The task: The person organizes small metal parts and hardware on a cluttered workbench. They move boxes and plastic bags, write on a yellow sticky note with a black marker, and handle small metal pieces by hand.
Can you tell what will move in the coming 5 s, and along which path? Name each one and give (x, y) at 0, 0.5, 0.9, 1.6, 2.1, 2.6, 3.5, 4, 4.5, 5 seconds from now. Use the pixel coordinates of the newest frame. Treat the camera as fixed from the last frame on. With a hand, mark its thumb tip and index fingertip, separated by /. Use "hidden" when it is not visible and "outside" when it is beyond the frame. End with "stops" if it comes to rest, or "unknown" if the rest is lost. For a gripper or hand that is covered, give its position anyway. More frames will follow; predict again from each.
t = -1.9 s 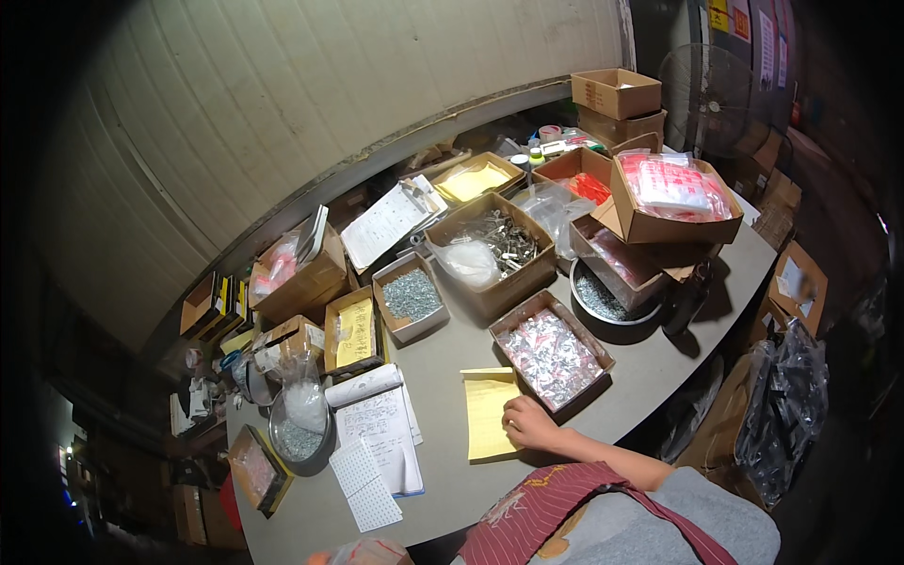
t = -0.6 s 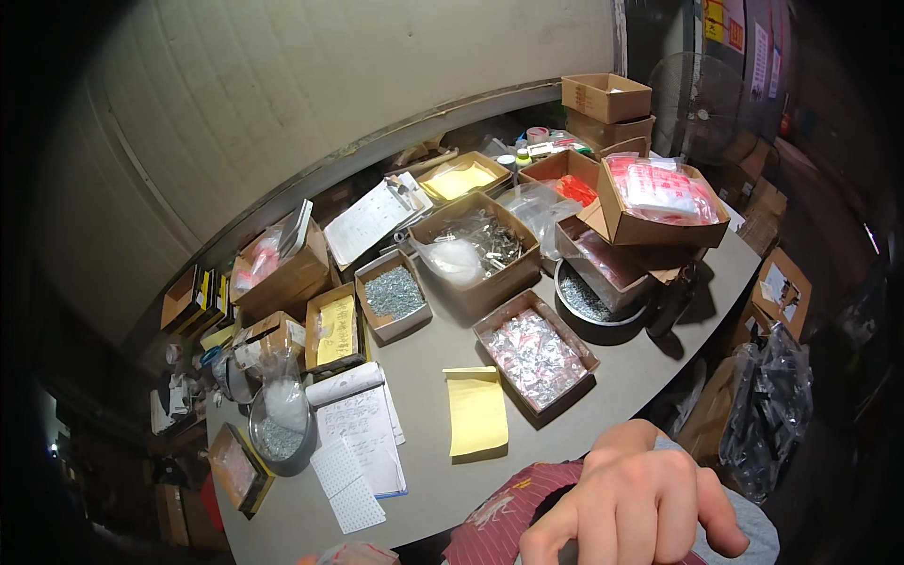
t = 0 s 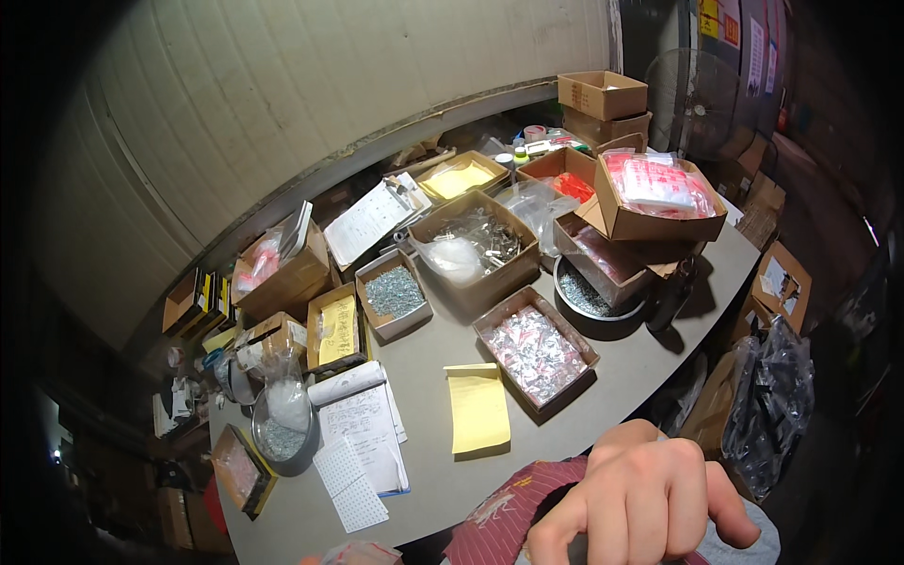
smartphone in clear plastic bag: (359, 555) (366, 556) (368, 553) (375, 547) (372, 548) (371, 547) (368, 555) (369, 554) (373, 550) (381, 546)
left hand: (333, 564)/outside outside outside outside outside outside outside outside outside outside/(264, 550)
right hand: (766, 532)/(682, 539) (765, 553)/(696, 520) (763, 554)/(695, 525) (768, 542)/(695, 530) (760, 532)/(684, 520) (778, 525)/(689, 517) (774, 544)/(696, 518) (777, 540)/(698, 524) (694, 498)/(650, 498) (474, 454)/(436, 423)

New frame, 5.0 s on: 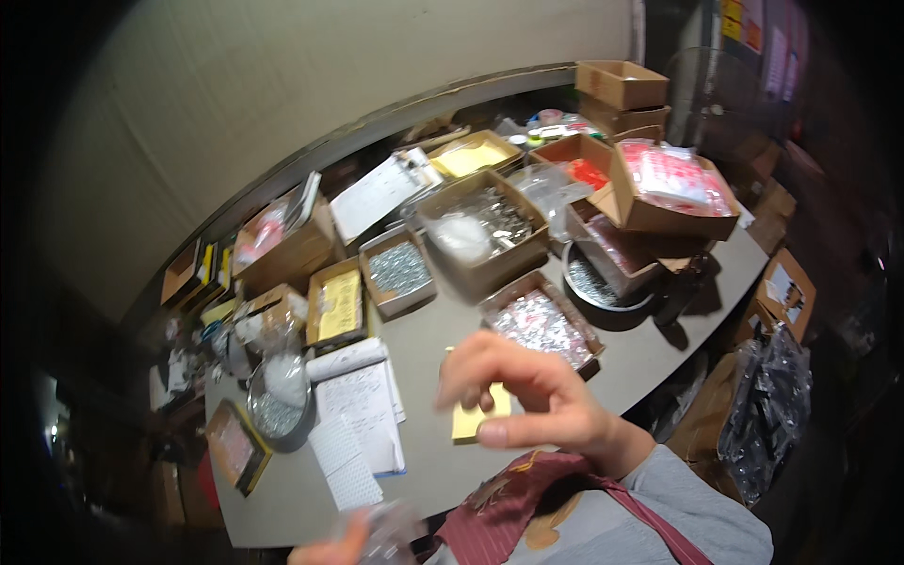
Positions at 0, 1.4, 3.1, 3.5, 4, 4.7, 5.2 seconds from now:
smartphone in clear plastic bag: (384, 535) (435, 381) hidden hidden hidden hidden hidden
left hand: outside/(260, 539) (370, 365)/(437, 333) (444, 386)/(423, 367) stops
right hand: (491, 442)/(451, 406) (490, 427)/(462, 388) (449, 198)/(452, 184) (447, 199)/(436, 175) (429, 195)/(415, 190) (429, 187)/(447, 182) (411, 205)/(417, 208)

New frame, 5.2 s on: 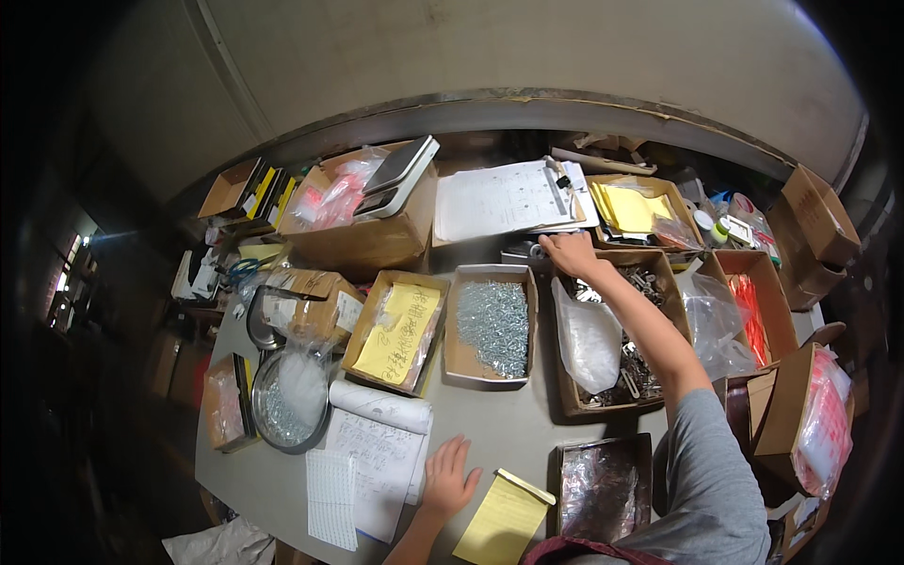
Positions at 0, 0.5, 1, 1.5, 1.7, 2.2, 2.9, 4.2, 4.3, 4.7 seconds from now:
stack of clipboards with papers: (511, 201) (509, 192) (509, 196) (514, 188) (512, 182) (512, 186) (512, 195) (516, 202) stops
right hand: (545, 236)/(549, 237) (585, 227)/(558, 211) (529, 258)/(553, 241) (567, 224)/(573, 217) (569, 212)/(573, 207) (571, 209)/(574, 203) (544, 234)/(557, 239) (536, 276)/(539, 276) (538, 275)/(540, 278) (556, 241)/(550, 238)

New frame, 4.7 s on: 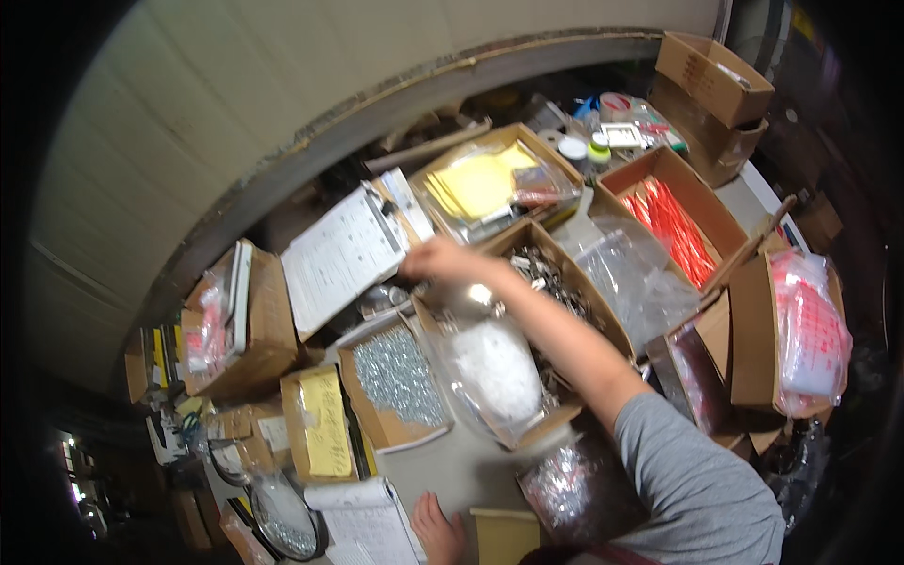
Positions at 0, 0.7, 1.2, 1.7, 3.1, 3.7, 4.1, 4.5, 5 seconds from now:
shallow box with handwritten yellow note: (323, 425) (323, 425) (323, 425) (323, 425) (333, 421) (346, 451) (336, 428) (331, 426) (324, 425)
white box of small screws: (393, 381) (393, 381) (393, 381) (393, 381) (397, 383) (415, 437) (401, 406) (388, 409) (388, 409)
large clear plastic bag: (623, 274) (623, 274) (633, 286) (599, 285) (609, 289) stops
left hand: (456, 517)/(431, 498) (452, 513)/(428, 493) (449, 512)/(424, 493) (445, 511)/(420, 493) (358, 478)/(350, 469) (375, 505)/(371, 501) (367, 482)/(359, 474) (352, 481)/(339, 466) (403, 541)/(389, 528)
right hand: (409, 269)/(405, 264) (540, 314)/(542, 304) (578, 337)/(579, 318) (551, 335)/(541, 321) (439, 442)/(430, 427) (459, 494)/(444, 482) (439, 459)/(427, 448) (470, 506)/(451, 486) (697, 450)/(698, 437)

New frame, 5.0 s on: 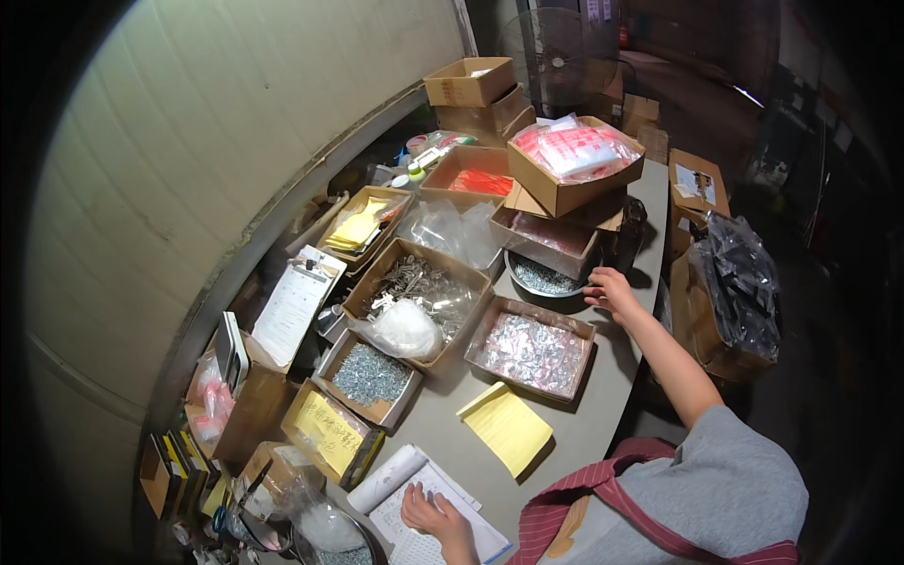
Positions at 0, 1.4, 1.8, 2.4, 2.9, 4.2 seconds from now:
taped box of bagged washers: (545, 237) (543, 250) (539, 276) (551, 283) (539, 262) (542, 239)
cardboard box of red-printed zip bags: (576, 161) (576, 175) (588, 181) (616, 176) (596, 174) (571, 169)
left hand: (438, 497)/(418, 489) (562, 303)/(522, 310) (571, 346)/(533, 350) (597, 356)/(555, 361) (578, 329)/(543, 334) (567, 319)/(564, 316)
right hand: (590, 276)/(590, 273) (642, 181)/(643, 171) (655, 180)/(656, 169) (666, 163)/(665, 142) (650, 171)/(652, 153) (631, 173)/(630, 158)

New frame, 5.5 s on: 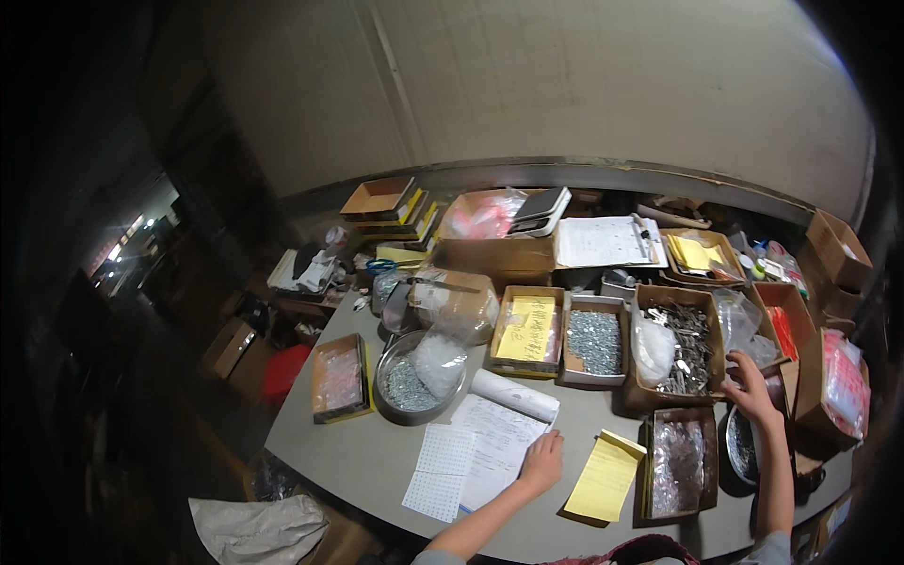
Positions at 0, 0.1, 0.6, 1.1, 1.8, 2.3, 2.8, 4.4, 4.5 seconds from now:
yellow notepad: (605, 476) (605, 476) (605, 476) (605, 476) (605, 476) (605, 476) (605, 476) (585, 489) (585, 488)
black marker: hidden hidden hidden hidden (644, 438) (615, 511) (709, 511) (571, 484) (570, 484)
black marker cap: hidden hidden hidden hidden (629, 438) (587, 521) (503, 543) hidden hidden
left hand: (558, 456)/(558, 439) (559, 456)/(560, 438) (554, 462)/(558, 443) (550, 465)/(555, 446) (580, 465)/(580, 444) (583, 528)/(574, 527) (520, 524)/(490, 550) (550, 528)/(544, 519) (550, 528)/(544, 519)
right hand: (725, 387)/(729, 358) (713, 357)/(715, 337) (698, 283)/(703, 281) (704, 287)/(709, 290) (646, 442)/(647, 434) (606, 513)/(597, 518) (701, 497)/(688, 511) (558, 477)/(561, 473) (558, 477)/(563, 474)

